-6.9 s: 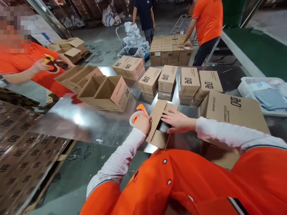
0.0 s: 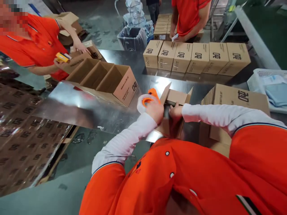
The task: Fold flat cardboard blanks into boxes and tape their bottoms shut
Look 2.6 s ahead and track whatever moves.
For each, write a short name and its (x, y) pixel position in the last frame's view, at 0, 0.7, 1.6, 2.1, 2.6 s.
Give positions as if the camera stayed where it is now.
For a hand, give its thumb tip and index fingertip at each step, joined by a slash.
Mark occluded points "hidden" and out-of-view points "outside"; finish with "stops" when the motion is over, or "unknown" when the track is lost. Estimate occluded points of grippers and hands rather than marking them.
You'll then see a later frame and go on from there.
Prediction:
orange tape dispenser: (148, 100) (158, 104) (171, 108) (175, 105) (177, 104)
small printed cardboard box: (174, 110) (177, 110) (179, 108) (181, 106) (178, 110)
left hand: (160, 108)/(159, 108) (166, 118)/(153, 102) (175, 115)/(171, 103) (177, 110)/(174, 100) (180, 110)/(177, 100)
right hand: (165, 129)/(170, 119) (166, 109)/(159, 109) (184, 80)/(186, 86) unknown

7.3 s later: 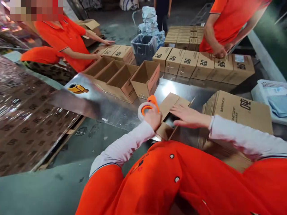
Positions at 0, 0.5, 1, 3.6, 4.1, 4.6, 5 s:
orange tape dispenser: (148, 107) (159, 104) (165, 110) (146, 128) (125, 148) (129, 143) (132, 138)
small printed cardboard box: (146, 79) (146, 79) (146, 79) (146, 79) (146, 79) (68, 73) (103, 71)
small printed cardboard box: (172, 115) (175, 111) (179, 104) (178, 78) (142, 80) (90, 78) (108, 81)
left hand: (161, 117)/(158, 114) (164, 116)/(155, 101) (167, 121)/(161, 108) (150, 131)/(147, 123) (127, 151)/(125, 146) unknown
right hand: (168, 121)/(168, 113) (164, 106)/(159, 106) (169, 97)/(171, 105) (177, 82)/(184, 84) (136, 88)/(133, 86) (98, 95)/(89, 82) (237, 111)/(244, 107)

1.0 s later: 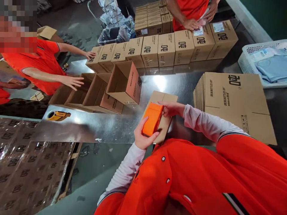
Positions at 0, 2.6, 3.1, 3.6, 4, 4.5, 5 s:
orange tape dispenser: (152, 119) (142, 137) (127, 164) (130, 157) (131, 151) (164, 129) (160, 130)
small printed cardboard box: (125, 82) (125, 82) (125, 82) (28, 113) (58, 105) stops
small printed cardboard box: (161, 116) (155, 80) (119, 91) (58, 109) (79, 106) stops
left hand: (157, 131)/(148, 117) (147, 140)/(142, 130) (130, 166)/(128, 161) unknown
right hand: (152, 103)/(157, 110) (157, 82)/(166, 82) (118, 99)/(114, 98) (78, 121)/(62, 111) (228, 96)/(234, 89) outside (200, 123)/(208, 105)

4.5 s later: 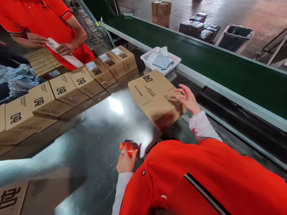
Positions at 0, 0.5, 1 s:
orange tape dispenser: (128, 149) (112, 158) hidden
left hand: (132, 152)/(125, 146) (128, 133)/(129, 132) (122, 135)/(123, 137)
right hand: (175, 98)/(177, 84) (133, 126)/(131, 109) (121, 138)/(110, 129)

